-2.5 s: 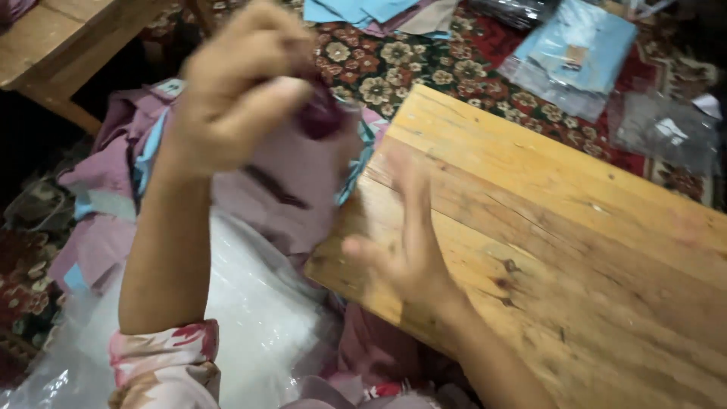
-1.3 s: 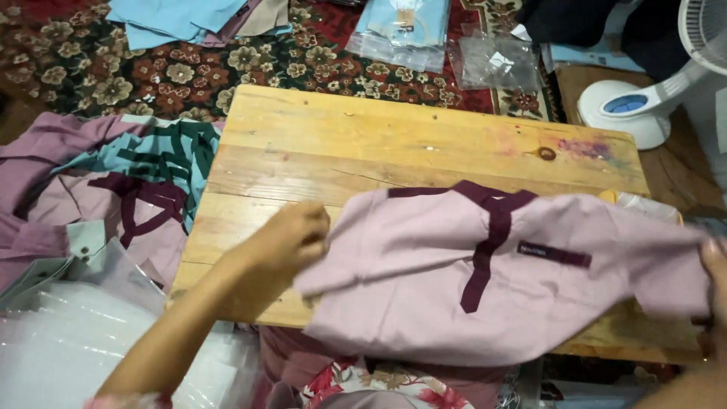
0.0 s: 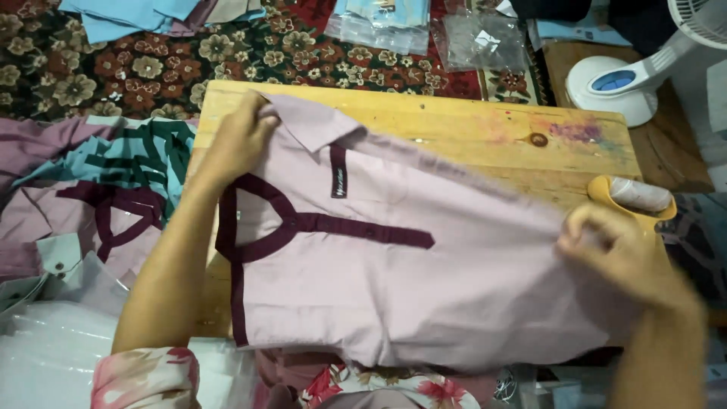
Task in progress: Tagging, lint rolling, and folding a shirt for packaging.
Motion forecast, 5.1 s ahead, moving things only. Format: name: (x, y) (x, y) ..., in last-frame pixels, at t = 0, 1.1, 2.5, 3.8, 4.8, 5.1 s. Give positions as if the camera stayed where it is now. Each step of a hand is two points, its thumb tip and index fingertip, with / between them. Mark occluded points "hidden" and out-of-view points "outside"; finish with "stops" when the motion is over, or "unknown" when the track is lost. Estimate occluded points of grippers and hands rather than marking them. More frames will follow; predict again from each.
pink shirt with maroon trim: (409, 256) (420, 210) (411, 206) (393, 209) (392, 199) (394, 191)
yellow lint roller: (638, 212) (642, 223) (413, 249) (527, 252) (510, 258) (301, 218)
left hand: (275, 119)/(272, 109) (274, 222)/(250, 170) (263, 247)/(244, 212) (268, 171)/(260, 144) (228, 200)/(220, 170) (238, 220)/(232, 187)
right hand: (561, 249)/(567, 242) (607, 251)/(653, 243) (451, 253)/(444, 240) (552, 297)/(543, 262) (551, 290)/(534, 266) (342, 232)/(328, 219)

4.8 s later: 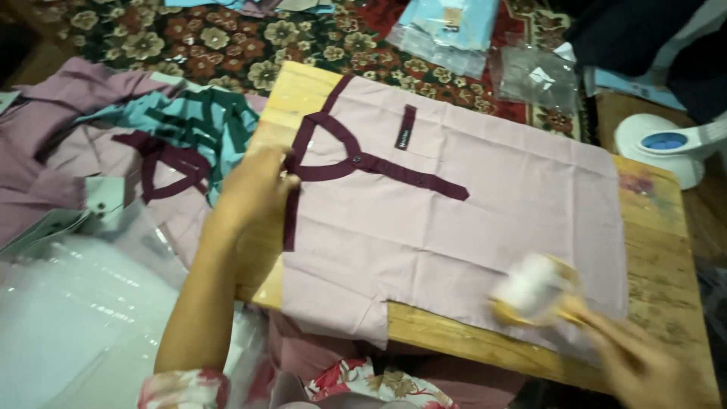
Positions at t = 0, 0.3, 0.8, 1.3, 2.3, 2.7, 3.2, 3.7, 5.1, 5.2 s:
pink shirt with maroon trim: (449, 216) (453, 208) (447, 209) (455, 209) (443, 221) (445, 244) (445, 258) (449, 254) (436, 256) (433, 256)
yellow lint roller: (553, 301) (367, 215) (525, 294) (378, 273) (666, 343) (617, 342) (460, 222) (466, 215) (589, 227) (629, 280)
left hand: (291, 182)/(290, 152) (295, 203)/(298, 171) (293, 196)/(298, 173) (304, 174)/(314, 148) (304, 235)/(276, 226) (286, 292)/(261, 297) (308, 178)/(297, 168) (315, 183)/(311, 156) (331, 161)/(338, 141) (331, 162)/(336, 141)
right hand: (594, 343)/(580, 314) (400, 237)/(389, 222) (567, 331)/(547, 306) (420, 285)/(398, 277) (642, 376)/(671, 371) (603, 387)/(621, 377) (492, 248)/(485, 229) (495, 239)/(484, 220) (617, 258)/(619, 234) (668, 317)/(667, 290)

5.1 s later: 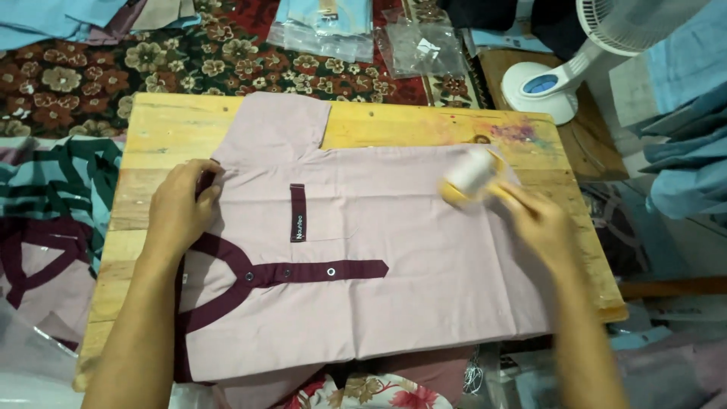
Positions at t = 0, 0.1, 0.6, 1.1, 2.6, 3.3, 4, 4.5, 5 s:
pink shirt with maroon trim: (363, 250) (361, 251) (366, 246) (365, 246) (404, 142) (383, 207) (369, 222) (352, 222) (360, 224)
yellow lint roller: (483, 185) (526, 223) (282, 149) (396, 189) (632, 170) (564, 285) (595, 227) (586, 205) (586, 205)
left hand: (217, 193)/(216, 171) (218, 194)/(215, 170) (221, 188)/(214, 168) (220, 189)/(212, 168) (196, 201)/(185, 201) (242, 278)/(250, 229) (201, 357)/(212, 330) (225, 146)/(209, 142) (213, 143)/(198, 144)
right hand: (511, 208)/(508, 185) (563, 246)/(558, 223) (319, 165)/(311, 151) (435, 207)/(441, 183) (638, 202)/(638, 204) (577, 313)/(581, 277) (576, 251)/(596, 268) (446, 122)/(451, 108) (573, 84)/(580, 58)

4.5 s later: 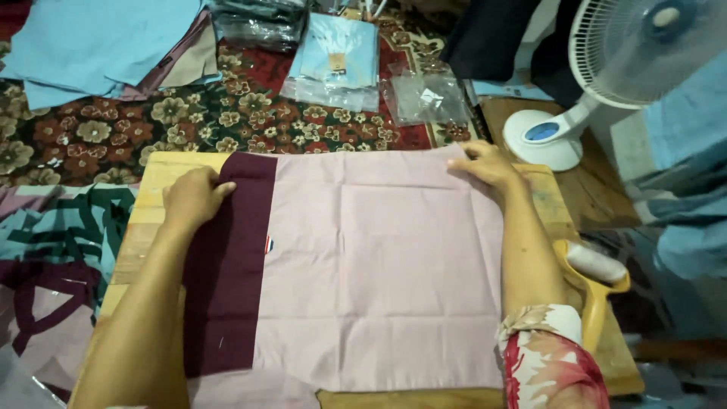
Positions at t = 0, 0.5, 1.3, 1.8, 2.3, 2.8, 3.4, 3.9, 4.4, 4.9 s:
pink shirt with maroon trim: (352, 267) (361, 268) (357, 245) (357, 246) (363, 244) (374, 239) (369, 247) (358, 251) (382, 247) (370, 260)
yellow lint roller: (594, 282) (594, 282) (307, 323) (298, 335) (305, 328) (208, 368) (407, 286) (452, 289) (342, 188) (480, 218)
left hand: (230, 189)/(215, 185) (217, 188)/(203, 189) (189, 284)/(163, 233) (190, 285)/(182, 236) (191, 246)/(201, 244) (211, 233)/(184, 211) (202, 239)/(181, 225) (191, 245)/(175, 214) (227, 164)/(213, 169) (222, 180)/(206, 179)
right hand: (447, 170)/(453, 155) (574, 138)/(580, 115) (362, 313)/(358, 298) (351, 320)/(343, 299) (356, 310)/(348, 286) (283, 327)/(262, 312) (448, 293)/(442, 268) (486, 294)/(477, 276) (378, 183)/(369, 175) (516, 221)/(510, 211)

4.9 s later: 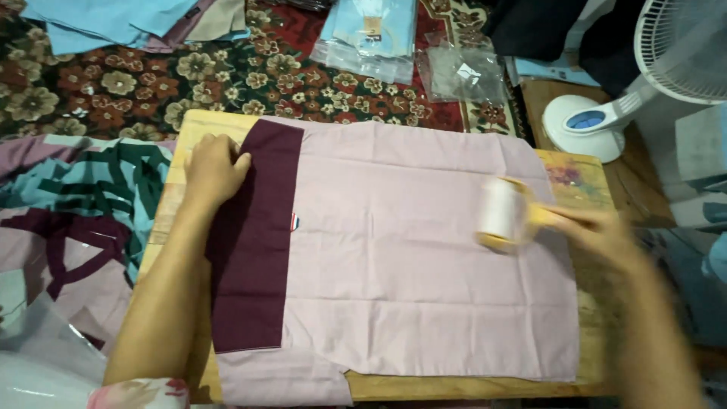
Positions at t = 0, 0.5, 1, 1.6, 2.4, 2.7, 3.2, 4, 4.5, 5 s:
pink shirt with maroon trim: (392, 250) (390, 249) (378, 254) (383, 245) (380, 234) (373, 239) (394, 270) (396, 287) (377, 280) (382, 286)
yellow lint roller: (518, 216) (334, 139) (581, 211) (516, 264) (447, 316) (618, 342) (598, 332) (290, 143) (407, 234) (462, 238)
left hand: (248, 158)/(233, 157) (259, 135)/(243, 142) (251, 143)/(236, 147) (222, 221)/(196, 198) (226, 193)/(202, 170) (209, 226)/(181, 219) (227, 352)/(206, 368) (257, 195)/(244, 177) (254, 196)/(249, 183) (246, 200)/(235, 177)
right hand: (554, 222)/(548, 210) (354, 140)/(353, 131) (618, 215)/(619, 206) (548, 276)/(543, 260) (485, 323)/(473, 306) (664, 377)/(661, 358) (584, 375)/(615, 382) (312, 166)/(296, 144) (449, 252)/(431, 238) (491, 248)/(485, 240)

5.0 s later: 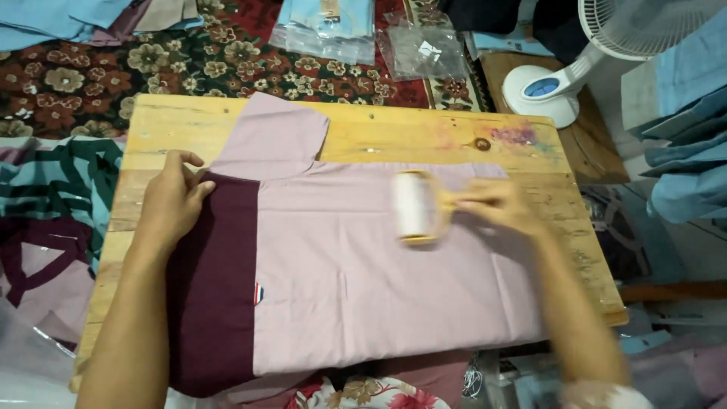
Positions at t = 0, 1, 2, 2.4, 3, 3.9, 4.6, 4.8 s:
pink shirt with maroon trim: (358, 261) (359, 256) (359, 234) (358, 210) (354, 237) (357, 227) (362, 256) (361, 265)
yellow lint roller: (429, 206) (572, 215) stops
left hand: (211, 188)/(197, 166) (199, 186)/(192, 184) (248, 366)/(262, 369) (153, 223)/(177, 210) (245, 317)/(234, 292) (229, 111)/(223, 112) (158, 240)/(150, 231) (175, 258)/(173, 246)
right hand: (457, 213)/(450, 205) (458, 228)/(482, 196) (546, 337)/(539, 320) (544, 242)/(548, 221) (419, 328)/(417, 290) (472, 145)/(461, 121) (545, 249)/(536, 233) (525, 256)/(516, 242)

